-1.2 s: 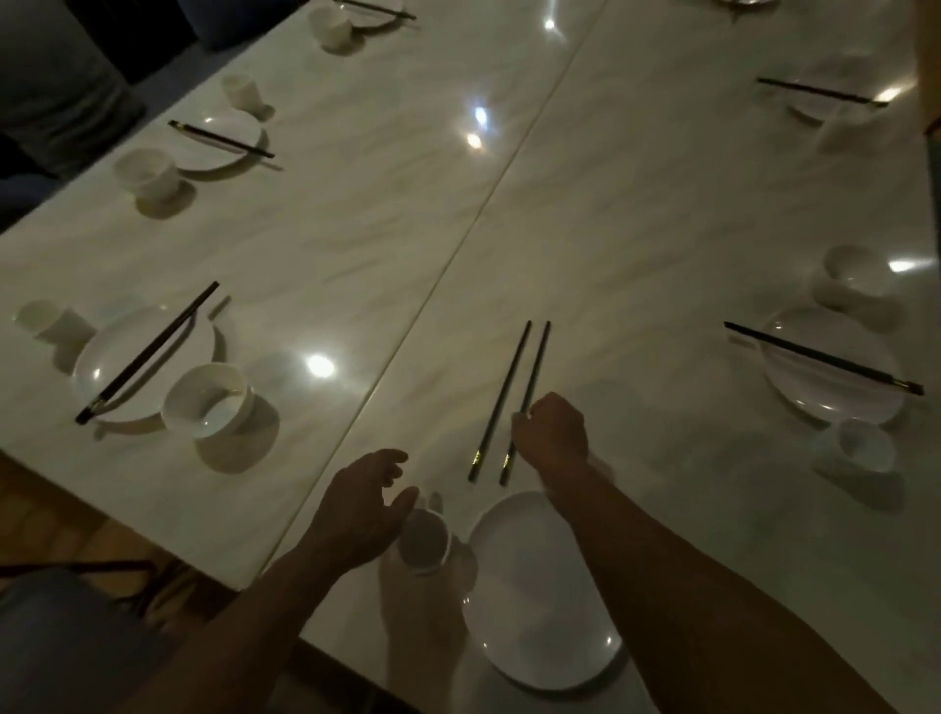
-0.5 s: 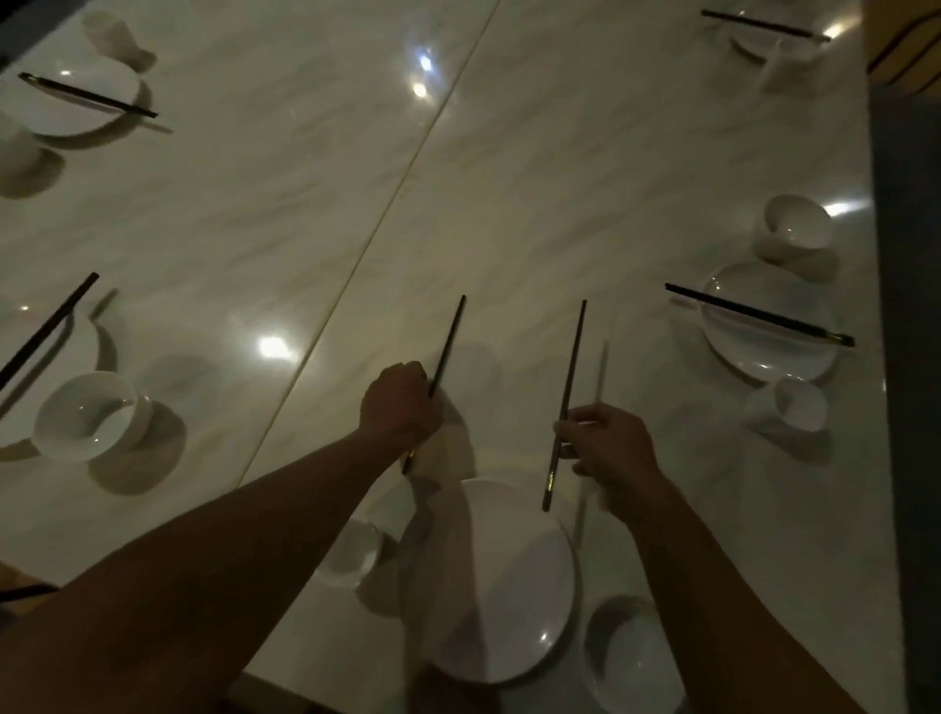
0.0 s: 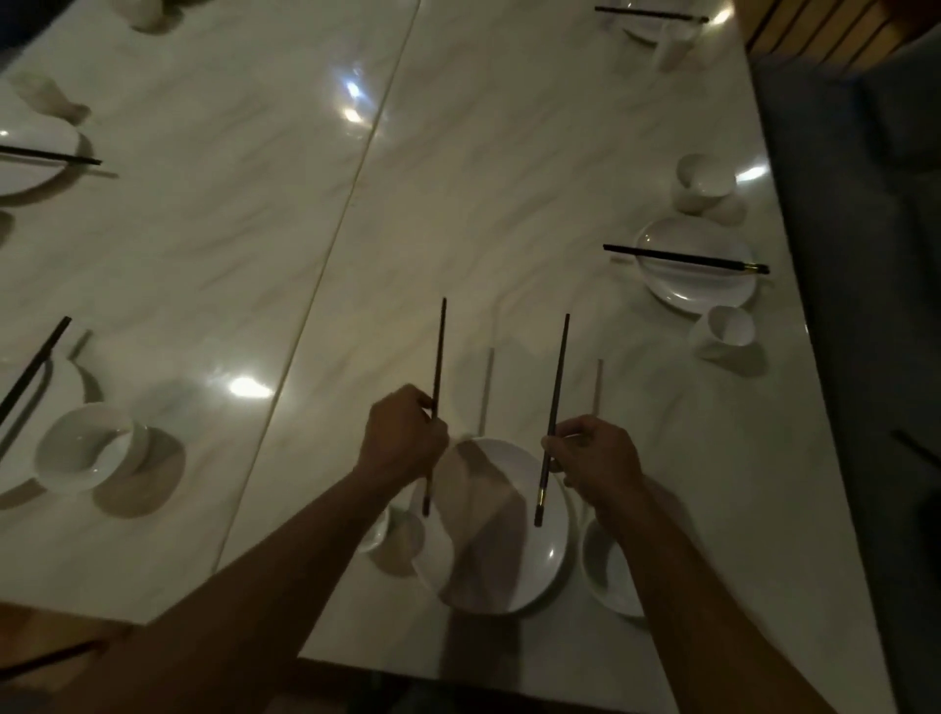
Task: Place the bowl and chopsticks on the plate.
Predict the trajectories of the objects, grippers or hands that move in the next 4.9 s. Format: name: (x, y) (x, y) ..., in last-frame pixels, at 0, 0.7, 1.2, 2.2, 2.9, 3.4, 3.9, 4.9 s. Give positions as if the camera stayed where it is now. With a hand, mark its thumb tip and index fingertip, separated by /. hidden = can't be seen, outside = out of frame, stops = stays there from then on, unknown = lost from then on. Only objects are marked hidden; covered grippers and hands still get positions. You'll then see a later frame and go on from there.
black chopstick with gold band: (435, 405) (481, 512) (481, 515) stops
black chopstick with gold band: (554, 418) (547, 494) (529, 509) (491, 519) (487, 519) (488, 522) stops
left hand: (437, 420)/(427, 404) (487, 517)/(477, 500) (488, 526)/(478, 501) (395, 478)/(399, 442) (408, 501)/(393, 463) (397, 507)/(388, 471) (380, 507)/(380, 475) (360, 568)/(369, 492)
right hand: (545, 443)/(553, 438) (539, 519)/(549, 508) (520, 537)/(534, 522) (490, 536)/(495, 527) (475, 540)/(493, 530) (475, 542)/(494, 532) (475, 544)/(492, 531) (585, 615)/(634, 508)

